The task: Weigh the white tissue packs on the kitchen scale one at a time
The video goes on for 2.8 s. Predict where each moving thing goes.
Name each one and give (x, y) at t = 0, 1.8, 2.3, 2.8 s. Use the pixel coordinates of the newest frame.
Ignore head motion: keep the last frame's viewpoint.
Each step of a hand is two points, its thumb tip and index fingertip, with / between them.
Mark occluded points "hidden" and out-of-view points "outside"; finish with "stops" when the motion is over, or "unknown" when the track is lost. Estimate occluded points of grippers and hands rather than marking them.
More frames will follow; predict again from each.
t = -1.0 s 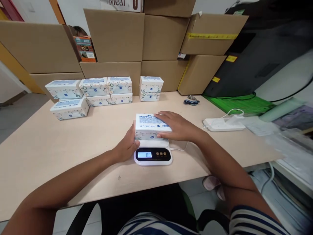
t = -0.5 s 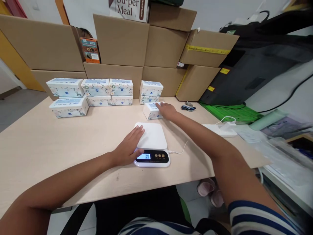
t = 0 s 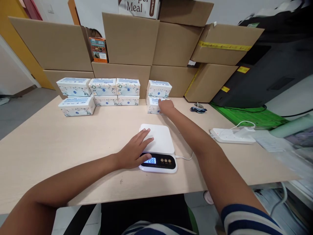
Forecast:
white Manhua tissue pack: (156, 106) (83, 125) (83, 125) hidden
white Manhua tissue pack: (77, 106) (70, 119) (45, 146) (20, 125)
right hand: (158, 112)/(160, 106) (78, 119)/(85, 110) (67, 150)/(57, 131) (101, 133)/(72, 100)

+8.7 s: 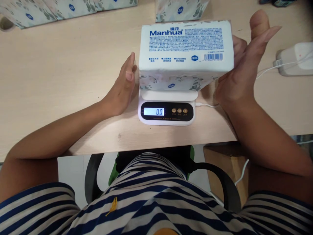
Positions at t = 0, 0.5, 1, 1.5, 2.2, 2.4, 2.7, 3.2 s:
white Manhua tissue pack: (184, 55) (184, 55) (191, 59) outside outside stops
right hand: (293, 18)/(250, 17) (280, 36)/(246, 13) (199, 95)/outside outside outside outside (85, 0)/outside (112, 41)/outside

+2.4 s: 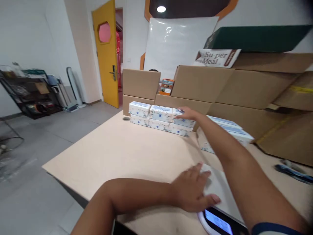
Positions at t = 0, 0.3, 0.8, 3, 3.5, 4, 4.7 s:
white Manhua tissue pack: (183, 117) (181, 120) (194, 135) (247, 181) (247, 181) (248, 190) (233, 157)
left hand: (228, 205)/(207, 172) (230, 209)/(207, 173) (223, 201)/(202, 167) unknown
right hand: (170, 119)/(174, 110) (171, 125)/(178, 115) (192, 149)/(189, 125) outside outside (249, 219)/(288, 187) (239, 170)/(239, 152)

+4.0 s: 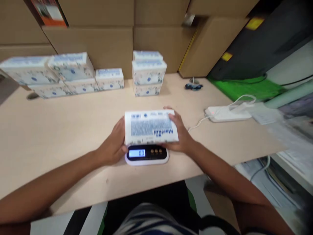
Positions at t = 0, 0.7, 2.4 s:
white Manhua tissue pack: (151, 127) (152, 100) (132, 113)
white Manhua tissue pack: (110, 79) (110, 79) (115, 92)
right hand: (156, 144)/(169, 114) (157, 108)/(158, 92) (106, 99)/(105, 87)

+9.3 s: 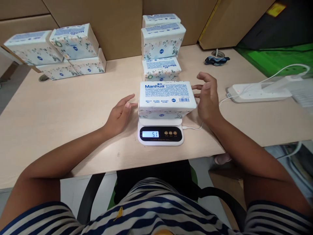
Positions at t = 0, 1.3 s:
left hand: (130, 103)/(140, 107) (125, 104)/(131, 94)
right hand: (204, 83)/(195, 74) (173, 120)/(177, 81)

